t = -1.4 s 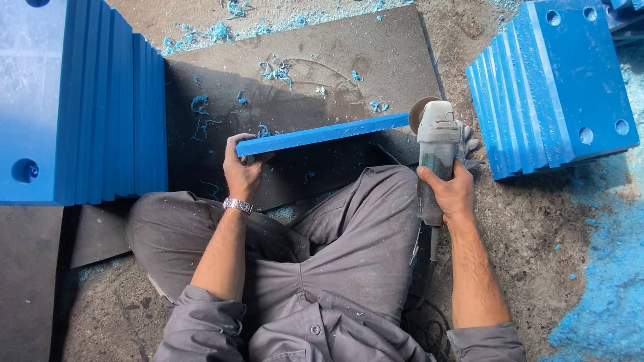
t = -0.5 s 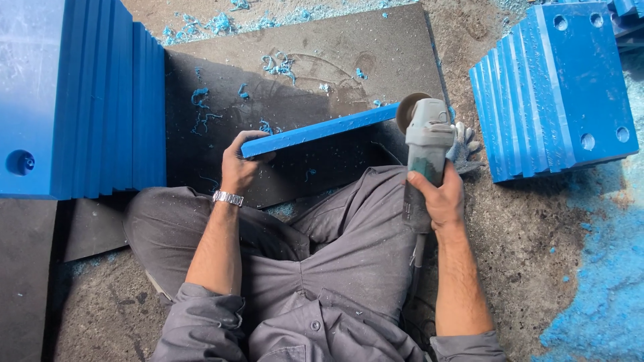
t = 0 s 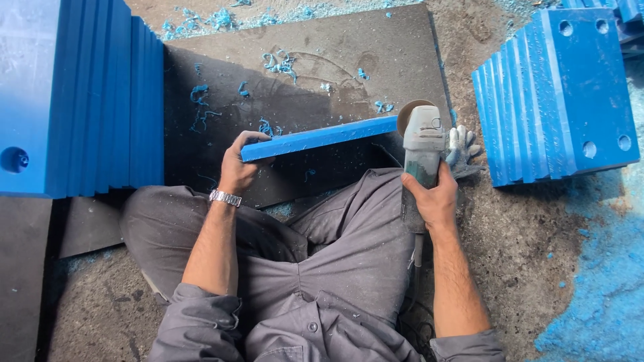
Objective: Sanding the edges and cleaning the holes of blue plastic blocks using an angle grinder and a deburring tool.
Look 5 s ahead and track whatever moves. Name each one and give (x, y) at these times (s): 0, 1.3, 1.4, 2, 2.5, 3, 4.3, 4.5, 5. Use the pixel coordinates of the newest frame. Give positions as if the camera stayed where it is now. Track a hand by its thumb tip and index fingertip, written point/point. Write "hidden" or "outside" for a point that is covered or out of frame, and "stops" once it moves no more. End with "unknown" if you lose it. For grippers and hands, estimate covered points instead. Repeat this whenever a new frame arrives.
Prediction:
blue plastic block with four holes: (324, 138) (331, 134) (331, 134) (332, 134) (330, 132) (332, 131) (332, 137) (335, 137) (294, 118)
grey angle grinder: (422, 163) (365, 169) (390, 166) (335, 175) (284, 190) (301, 185) (429, 171) (484, 180) (455, 216)
left hand: (273, 158)/(267, 139) (274, 158)/(268, 137) (275, 158)/(268, 136) (272, 158)/(264, 141) (272, 153)/(260, 138) (264, 156)/(261, 135) (276, 159)/(266, 143) (276, 158)/(267, 143) (324, 118)/(332, 97)
right hand: (402, 176)/(422, 156) (349, 188)/(369, 165) (369, 182)/(390, 160) (315, 198)/(333, 165) (276, 217)/(292, 175) (291, 207)/(308, 172) (415, 182)/(422, 167) (471, 184)/(477, 172) (444, 229)/(441, 209)

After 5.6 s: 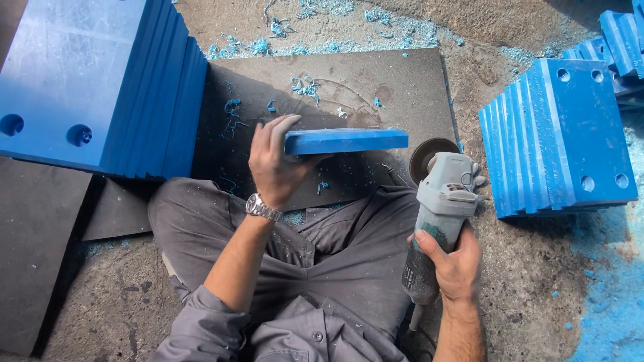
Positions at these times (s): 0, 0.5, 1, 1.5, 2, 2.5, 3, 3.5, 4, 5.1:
blue plastic block with four holes: (345, 141) (342, 144) (334, 145) (332, 144) (341, 143) (341, 146) (339, 150) (340, 152) (338, 150) (323, 126)
grey angle grinder: (439, 216) (433, 204) (399, 203) (398, 203) (348, 209) (333, 236) (416, 234) (404, 250) (343, 241) (451, 224)
left hand: (327, 151)/(295, 115) (322, 160)/(299, 135) (306, 159)/(301, 139) (308, 157)/(298, 133) (307, 159)/(299, 135) (317, 164)/(302, 140) (313, 167)/(305, 145) (311, 169)/(304, 148) (321, 175)/(303, 150) (358, 127)/(366, 113)
right hand: (420, 232)/(430, 215) (412, 220)/(432, 201) (377, 222)/(400, 198) (372, 223)/(398, 196) (328, 233)/(353, 197) (322, 266)/(335, 225) (402, 244)/(409, 222) (397, 272)/(403, 242) (334, 268)/(344, 231) (443, 229)/(442, 221)

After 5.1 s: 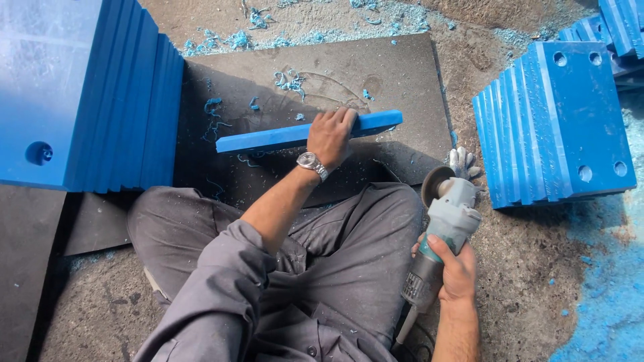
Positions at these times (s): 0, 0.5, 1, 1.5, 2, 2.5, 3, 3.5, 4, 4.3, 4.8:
blue plastic block with four holes: (307, 133) (321, 133) (319, 135) (316, 139) (317, 138) (314, 139) (312, 137) (316, 140) (319, 141) stops
grey angle grinder: (443, 231) (432, 189) (419, 161) (375, 166) (396, 170) (325, 175) (310, 176) (305, 181) (260, 199) (332, 191) (462, 199)
left hand: (343, 132)/(351, 118) (316, 145)/(310, 128) (248, 153)/(242, 133) (239, 152)/(244, 136) (239, 154)/(243, 137) (246, 155)/(236, 139) (243, 160)/(233, 136) (246, 162)/(239, 139) (254, 160)/(238, 142) (246, 163)/(243, 140) (248, 159)/(246, 139)
right hand: (433, 239)/(433, 228) (416, 194)/(433, 180) (401, 169)/(422, 155) (357, 173)/(384, 157) (377, 174)/(400, 162) (309, 185)/(334, 164) (292, 187)/(316, 163) (286, 194)/(311, 173) (243, 210)/(262, 187) (316, 192)/(333, 180) (453, 194)/(456, 191)

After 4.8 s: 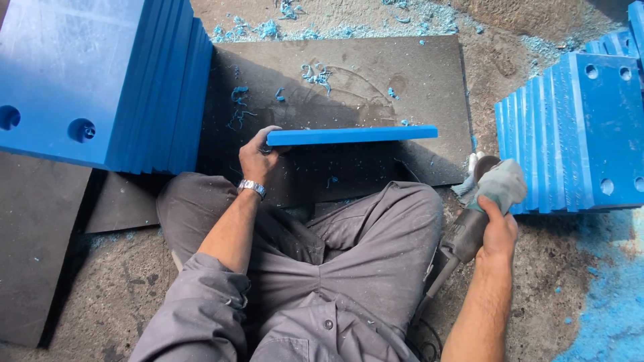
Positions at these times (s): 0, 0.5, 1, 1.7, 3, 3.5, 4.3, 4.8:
blue plastic block with four holes: (352, 135) (347, 108) (369, 138) (358, 147) (351, 147) (348, 144) stops
grey angle grinder: (488, 204) (476, 244) (462, 228) (451, 207) (437, 212) (391, 213) (428, 219) (358, 224)
left hand: (275, 147)/(276, 127) (380, 112)/(378, 85) (357, 154)/(351, 125) (322, 164)/(328, 146) (323, 165)/(327, 146) (322, 165)/(324, 144) (319, 161)/(322, 140) (329, 166)/(323, 143)
right hand: (480, 199)/(481, 196) (468, 248)/(465, 237) (443, 238)/(446, 227) (426, 216)/(449, 200) (407, 222)/(431, 204) (364, 232)/(393, 203) (397, 232)/(425, 206) (344, 256)/(362, 214)

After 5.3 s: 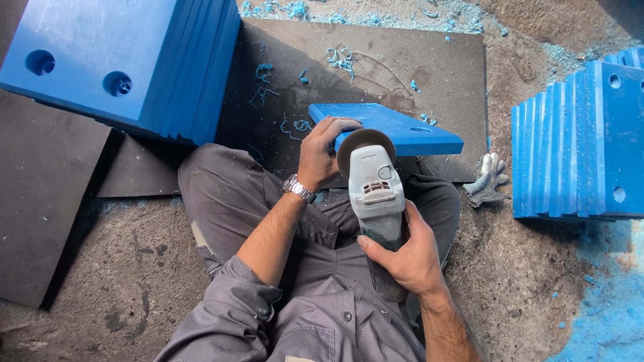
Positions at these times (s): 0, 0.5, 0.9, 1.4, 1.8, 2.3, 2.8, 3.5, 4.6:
blue plastic block with four holes: (389, 130) (392, 133) (389, 137) (394, 126) (366, 115) (382, 135) (375, 133) (377, 134) (373, 139)
grey angle grinder: (377, 208) (375, 224) (465, 233) (503, 248) (495, 248) (507, 285) (481, 282) (489, 268) hidden
left hand: (367, 151)/(359, 126) (367, 154)/(361, 130) (356, 151)/(365, 132) (353, 125)/(358, 106) (389, 125)/(401, 105) (391, 142)/(401, 124) (353, 139)/(348, 124) (345, 143)/(349, 125) (341, 149)/(354, 133)
right hand: (363, 240)/(383, 201) (361, 252)/(377, 210) (452, 238)/(451, 220) (499, 252)/(493, 238) (493, 258)/(481, 239) (502, 299)/(502, 272) (452, 291)/(493, 283) (460, 245)/(473, 246) (444, 142)/(443, 160)

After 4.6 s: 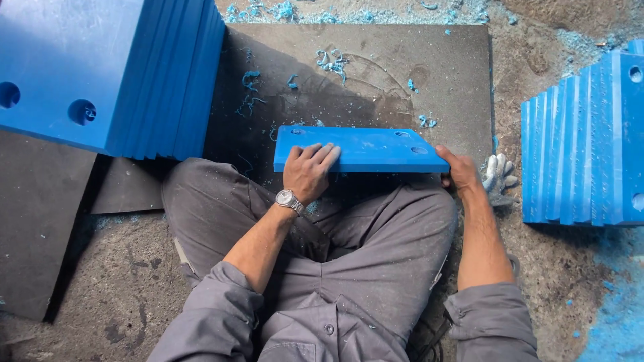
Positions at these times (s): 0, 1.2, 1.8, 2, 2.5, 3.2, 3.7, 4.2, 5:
blue plastic block with four holes: (360, 150) (343, 133) (344, 130) (344, 131) (348, 133) (348, 130) (347, 131) stops
small deburring tool: hidden (325, 149) (306, 144) (312, 148) (308, 151) (303, 157) (314, 147) (318, 114) hidden
left hand: (323, 166)/(336, 149) (301, 173)/(277, 152) (308, 177)/(280, 146) (307, 177)/(280, 147) (301, 166)/(287, 154) (311, 173)/(288, 134) (314, 174)/(286, 133) (319, 174)/(290, 128) (318, 173)/(294, 129)
right hand: (440, 149)/(439, 166) (327, 157)/(329, 144) (313, 146)/(311, 144) (320, 152)/(318, 150) (301, 161)/(304, 157) (309, 164)/(312, 159) (320, 145)/(326, 141) (315, 119)/(322, 111) (302, 130)/(306, 121)

